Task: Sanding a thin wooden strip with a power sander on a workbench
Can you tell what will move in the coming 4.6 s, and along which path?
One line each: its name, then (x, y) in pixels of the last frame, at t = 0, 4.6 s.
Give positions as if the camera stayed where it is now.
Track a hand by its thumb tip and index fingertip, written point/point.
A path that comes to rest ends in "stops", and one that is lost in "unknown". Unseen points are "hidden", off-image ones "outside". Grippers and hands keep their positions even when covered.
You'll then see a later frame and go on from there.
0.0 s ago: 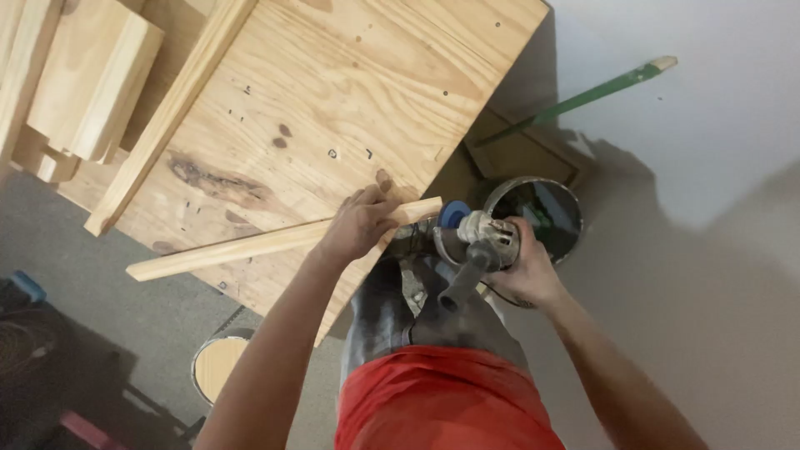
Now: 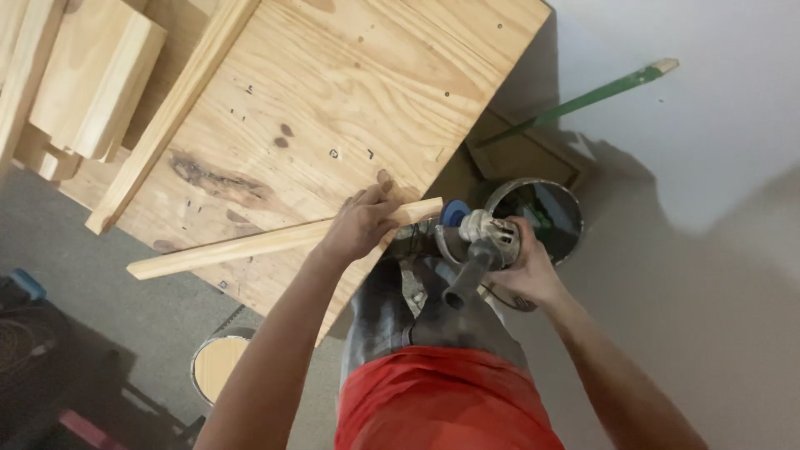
thin pine strip: (285, 239) outside
thin pine strip: (179, 103) (165, 119)
left hand: (401, 225)/(404, 203) (135, 237)/(124, 230)

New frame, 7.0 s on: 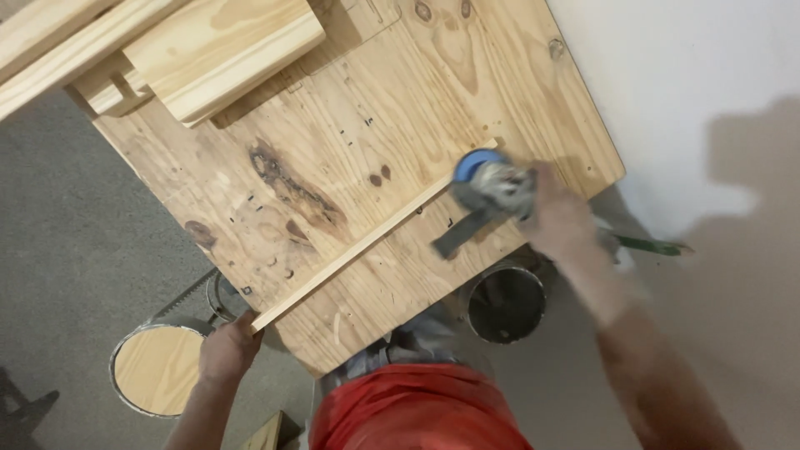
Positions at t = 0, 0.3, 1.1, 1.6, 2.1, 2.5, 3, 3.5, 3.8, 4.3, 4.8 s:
angle grinder with blue sanding disc: (498, 188) (440, 228) (504, 179) (409, 248) (418, 249) (447, 226) (393, 262) (537, 198) (515, 180) (369, 274) (447, 213)
left hand: (260, 333)/(253, 318) (261, 332)/(253, 318) (261, 334)/(254, 321) (262, 333)/(258, 317) (259, 334)/(259, 320) (258, 333)/(256, 320) (261, 333)/(261, 319) (266, 330)/(261, 320) (272, 327)/(264, 329) (271, 336)/(262, 338) (276, 336)/(264, 319)
right hand: (515, 225)/(530, 175) (489, 250)/(468, 202) (536, 213)/(540, 156) (451, 270)/(441, 219) (458, 273)/(451, 232) (474, 260)/(475, 205) (441, 280)/(429, 235) (543, 240)/(573, 197) (520, 216)/(549, 167) (410, 283)/(402, 247) (458, 246)/(478, 195)

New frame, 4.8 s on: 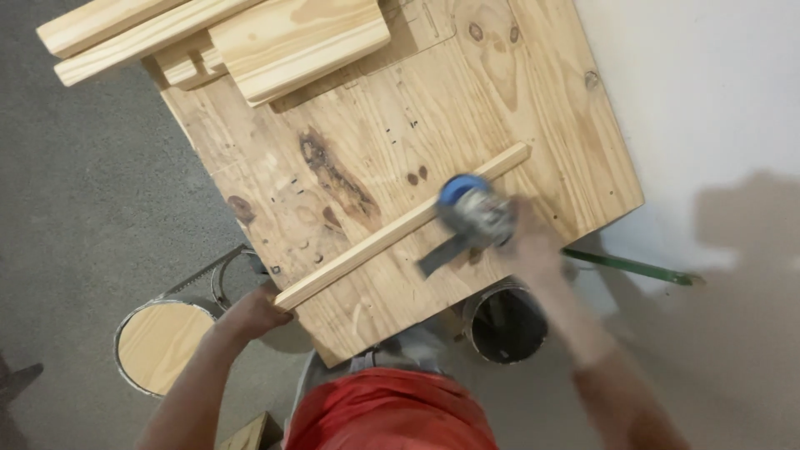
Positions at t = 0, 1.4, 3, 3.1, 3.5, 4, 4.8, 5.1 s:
angle grinder with blue sanding disc: (478, 214) (428, 269) (587, 292) (563, 313) (596, 285) (578, 264) (391, 310) (466, 266)
thin pine strip: (405, 225) (414, 233) (405, 246) (406, 242) (379, 178) (333, 240) (406, 260) (406, 258)
left hand: (295, 318)/(284, 302) (278, 319)/(277, 313) (393, 265)/(417, 248) (406, 256)/(440, 244) (350, 182)/(388, 179) (305, 263)/(298, 254) (291, 331)/(270, 324) (289, 331)/(268, 326)
right hand: (486, 246)/(509, 200) (466, 303)/(459, 257) (603, 303)/(578, 309) (544, 324)/(581, 311) (576, 308)/(616, 295) (559, 292)/(605, 270) (432, 337)/(416, 289) (484, 304)/(501, 247)

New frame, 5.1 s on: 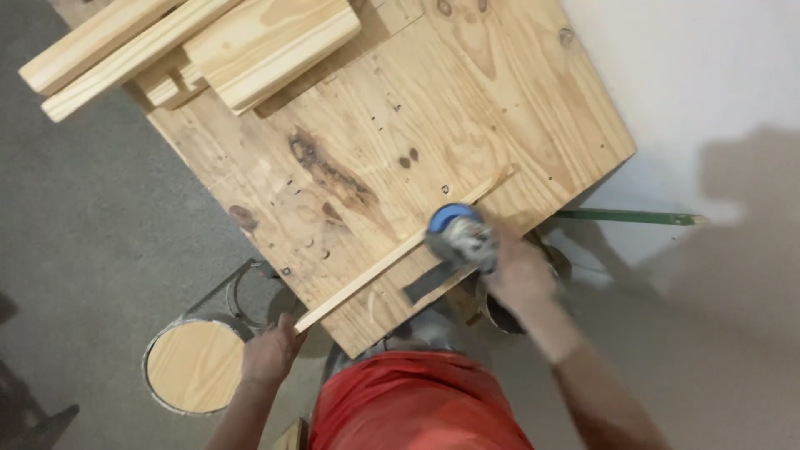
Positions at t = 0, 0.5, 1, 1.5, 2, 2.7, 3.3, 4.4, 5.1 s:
angle grinder with blue sanding disc: (466, 240) (453, 264) (501, 204) (483, 201) (447, 242) (499, 192) (423, 248) (367, 309) (525, 193)
right hand: (488, 275)/(498, 217) (472, 291)/(478, 250) (522, 244)/(526, 192) (522, 235)/(510, 182) (476, 265)/(466, 204) (511, 217)/(524, 182) (462, 271)/(453, 237) (411, 326)/(382, 287) (531, 229)/(554, 181)

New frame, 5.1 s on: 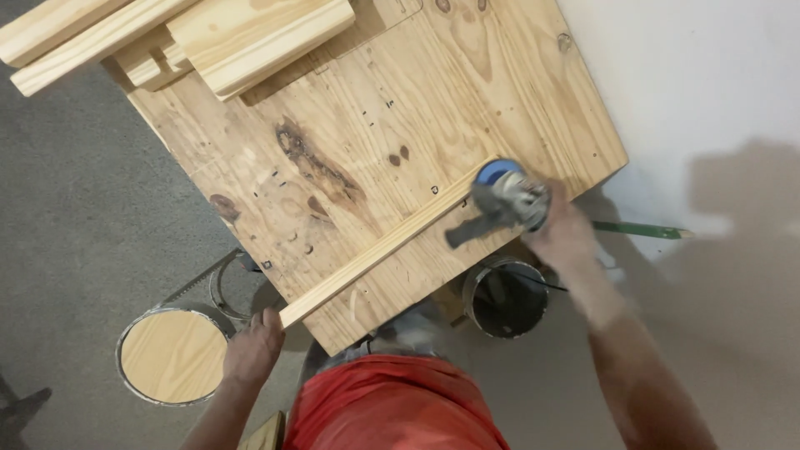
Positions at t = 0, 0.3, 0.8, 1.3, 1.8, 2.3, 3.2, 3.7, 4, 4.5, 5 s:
angle grinder with blue sanding disc: (515, 199) (465, 230) (384, 285) (506, 200) (361, 325) (401, 306) (464, 238) (541, 202) (415, 277) (547, 201) (419, 270)
left hand: (274, 329)/(268, 328) (272, 332)/(269, 328) (282, 329)/(270, 324) (283, 328)/(270, 325) (282, 327)/(270, 322) (280, 322)/(271, 316) (285, 327)/(276, 323) (292, 332)/(279, 327) stops
right hand: (519, 235)/(545, 188) (482, 268)/(498, 218) (434, 314)/(404, 259) (521, 240)/(539, 187) (399, 346)/(376, 290) (412, 339)/(423, 288) (496, 274)/(500, 218) (550, 237)/(566, 190) (459, 301)/(441, 249) (552, 243)/(578, 196) (449, 291)/(453, 255)

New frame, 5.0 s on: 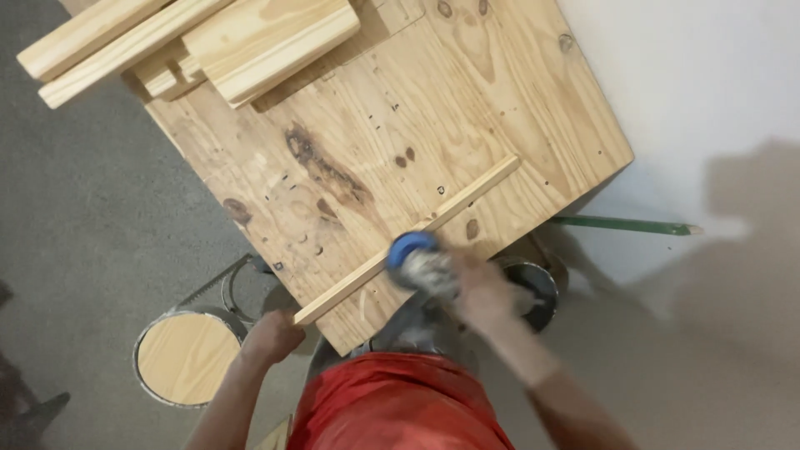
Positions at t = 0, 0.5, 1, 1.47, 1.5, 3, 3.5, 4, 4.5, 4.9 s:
angle grinder with blue sanding disc: (426, 269) (526, 202) (485, 233) (443, 262) (460, 255) (521, 203) (433, 253) (459, 306) (502, 361) (574, 301)
thin pine strip: (409, 241) (405, 245) (409, 238) (406, 243) (407, 244) (401, 240) (406, 237) (407, 235) (426, 227) (366, 130)
left hand: (303, 334)/(296, 333) (297, 330)/(292, 324) (282, 317)/(278, 313) (283, 320)/(278, 319) (282, 319)/(278, 319) (288, 321)/(285, 305) (287, 318)/(280, 314) (296, 300)/(291, 281) (437, 219)/(457, 210) (350, 101)/(353, 92)
right hand: (457, 289)/(460, 253) (531, 245)/(557, 193) (506, 274)/(519, 216) (476, 297)/(470, 243) (489, 287)/(487, 235) (532, 241)/(552, 194) (470, 285)/(465, 240) (453, 346)/(486, 306) (488, 389)/(525, 372) (557, 322)/(602, 318)

